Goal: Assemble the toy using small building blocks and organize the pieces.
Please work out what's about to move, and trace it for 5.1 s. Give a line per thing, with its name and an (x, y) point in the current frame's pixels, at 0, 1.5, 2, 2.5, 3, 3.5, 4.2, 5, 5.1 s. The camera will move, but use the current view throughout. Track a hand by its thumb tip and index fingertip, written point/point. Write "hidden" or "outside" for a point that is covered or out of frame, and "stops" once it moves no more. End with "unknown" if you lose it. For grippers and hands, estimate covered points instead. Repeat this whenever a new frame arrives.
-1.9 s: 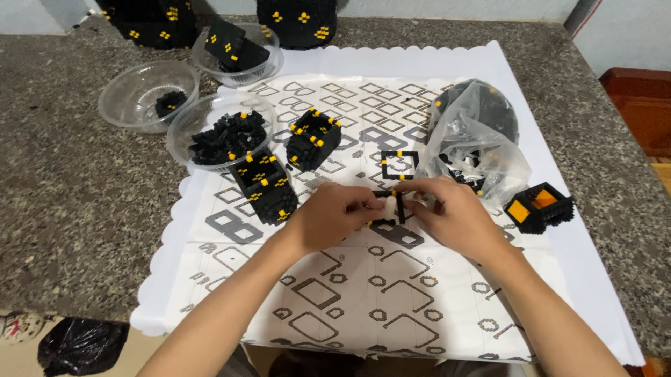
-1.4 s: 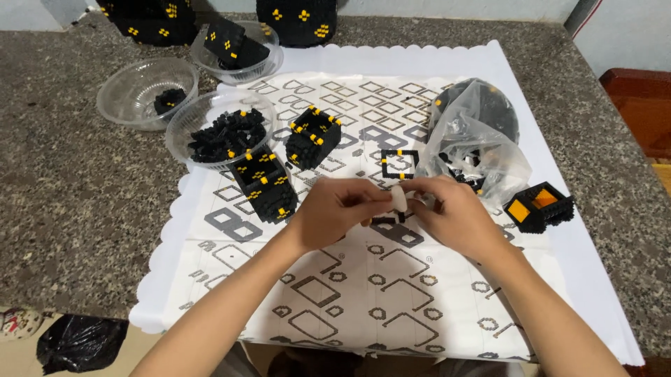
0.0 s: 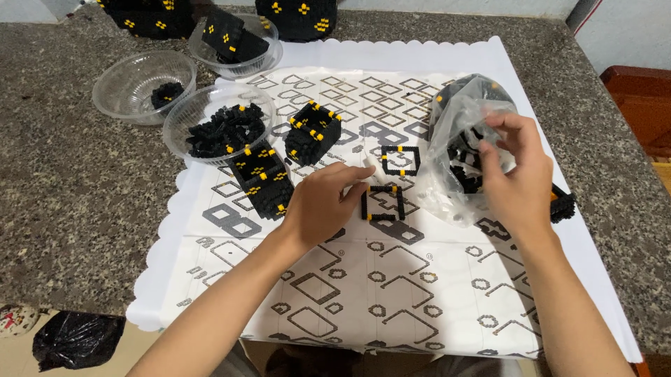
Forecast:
left hand: (361, 183)/(370, 173) (363, 183)/(370, 174) (362, 182)/(371, 173) (361, 182)/(370, 174) (358, 181)/(363, 165) (360, 182)/(363, 168) (393, 199)/(399, 178) (347, 181)/(349, 171) (355, 171)/(361, 167)
right hand: (488, 144)/(493, 123) (466, 169)/(462, 161) (466, 170)/(463, 163) (462, 171)/(462, 165) (464, 173)/(462, 168) (453, 174)/(452, 166) (406, 193)/(411, 164) (405, 201)/(399, 192) (404, 201)/(397, 192)

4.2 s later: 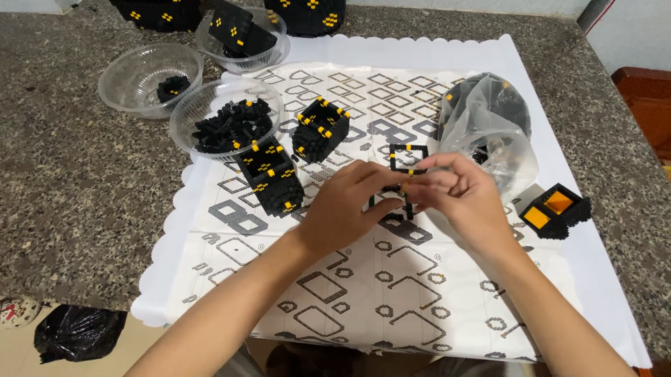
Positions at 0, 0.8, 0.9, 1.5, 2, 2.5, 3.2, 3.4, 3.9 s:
black and yellow square block frame: (391, 202) (391, 203) (392, 201) (393, 199) (390, 200) (391, 202) (392, 183) (394, 177) (391, 174)
small white plastic hammer tool: (369, 157) (369, 157) (379, 162) (412, 201) (373, 159) stops
left hand: (400, 198)/(407, 177) (353, 179)/(354, 169) (361, 169)/(368, 165) (391, 209)/(393, 196) (351, 174)/(364, 165) (402, 202)/(404, 189) (393, 202)/(396, 195) (396, 199)/(398, 195) (398, 198)/(399, 195)
right hand: (413, 193)/(418, 164) (412, 200)/(405, 191) (410, 200)/(403, 191) (409, 198)/(404, 191) (414, 198)/(409, 182) (406, 204)/(407, 178) (418, 196)/(413, 190) (418, 194)/(408, 186) (417, 197)/(406, 186)

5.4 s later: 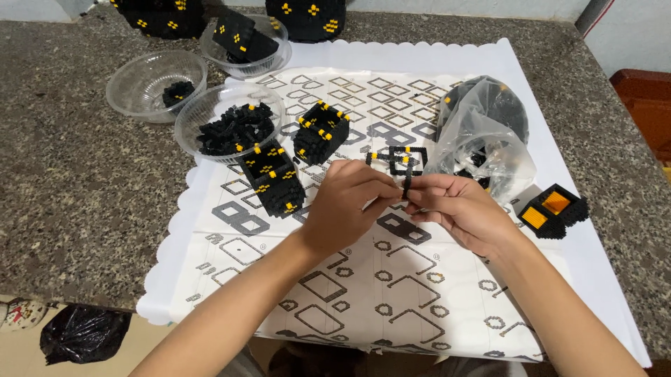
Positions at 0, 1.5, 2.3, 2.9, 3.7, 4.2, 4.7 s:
left hand: (398, 196)/(397, 196) (398, 196)/(398, 195) (402, 198)/(404, 198) (401, 199)/(403, 198) (403, 199)/(401, 201) (403, 200)/(400, 202) (403, 181)/(401, 152)
right hand: (417, 197)/(407, 184) (416, 203)/(407, 185) (421, 199)/(412, 185) (421, 198)/(413, 185) (419, 198)/(411, 186) (418, 198)/(411, 186) (426, 191)/(417, 175)

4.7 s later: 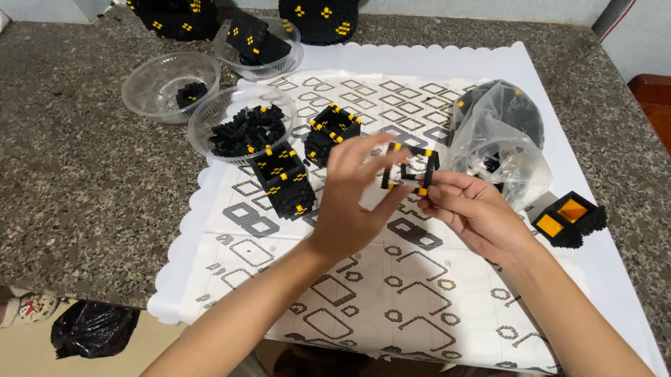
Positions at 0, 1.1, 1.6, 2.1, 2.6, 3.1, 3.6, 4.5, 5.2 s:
black and yellow square block frame: (409, 171) (395, 172) (396, 172) (404, 193) (401, 200) (406, 203) stops
small white plastic hammer tool: hidden hidden hidden (383, 167) (389, 160) (428, 204) (421, 208) (418, 197) (408, 194)
left hand: (412, 185)/(411, 155) (408, 199)/(396, 191) (409, 196)/(396, 181) (395, 178)/(387, 165) (367, 168)/(379, 160) (405, 207)/(414, 201) (403, 210)/(414, 203) (395, 203)/(403, 195) (391, 199)/(393, 193)
right hand: (435, 195)/(426, 178) (418, 197)/(415, 181) (419, 199)/(416, 183) (424, 199)/(420, 186) (426, 213)/(414, 185) (436, 217)/(426, 186) (438, 217)/(422, 185) (418, 222)/(416, 189) (423, 221)/(419, 187)

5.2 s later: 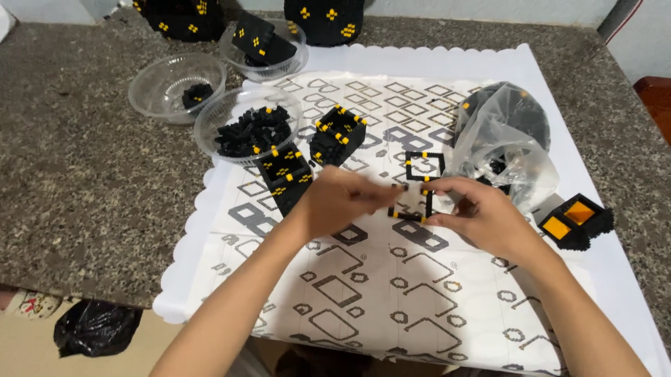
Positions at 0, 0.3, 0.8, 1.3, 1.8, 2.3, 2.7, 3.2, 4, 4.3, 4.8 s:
small white plastic hammer tool: (412, 195) (406, 200) (400, 171) (399, 173) (413, 168) (414, 170) (419, 179) (416, 176) (406, 169) (396, 161) (401, 180)
left hand: (395, 200)/(398, 194) (391, 201)/(381, 203) (386, 183)/(394, 172) (388, 181)/(392, 181) (398, 176)/(403, 173) (397, 177)/(406, 170) (402, 183)/(406, 177) (403, 181)/(409, 180) (389, 181)/(394, 174) (370, 181)/(386, 170) (394, 187)/(395, 178)

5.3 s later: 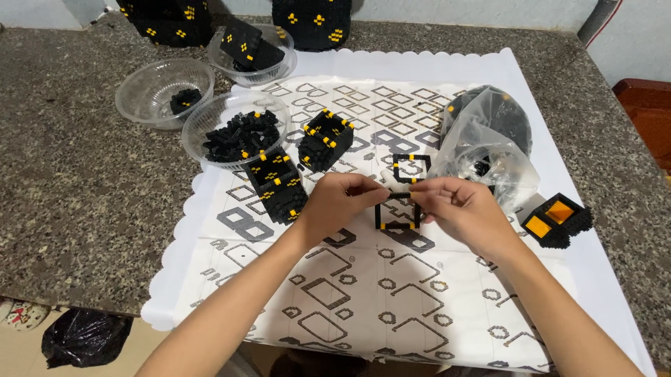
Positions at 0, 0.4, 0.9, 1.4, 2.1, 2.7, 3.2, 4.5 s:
black and yellow square block frame: (397, 212) (396, 215) (394, 224) (393, 224) (393, 225) (393, 226) (392, 226) (387, 206)
left hand: (384, 198)/(383, 195) (387, 197)/(384, 192) (386, 208)/(389, 203) (384, 206)/(387, 205) (384, 206)/(388, 204) (384, 207)/(386, 205) (385, 206)/(387, 206) (400, 205)/(407, 187)
right hand: (423, 207)/(417, 193) (416, 199)/(412, 197) (497, 149)/(487, 180) (504, 166)/(500, 122) (495, 180)/(491, 162) (494, 184)/(485, 168) (491, 182)/(493, 175) (412, 203)/(396, 205)

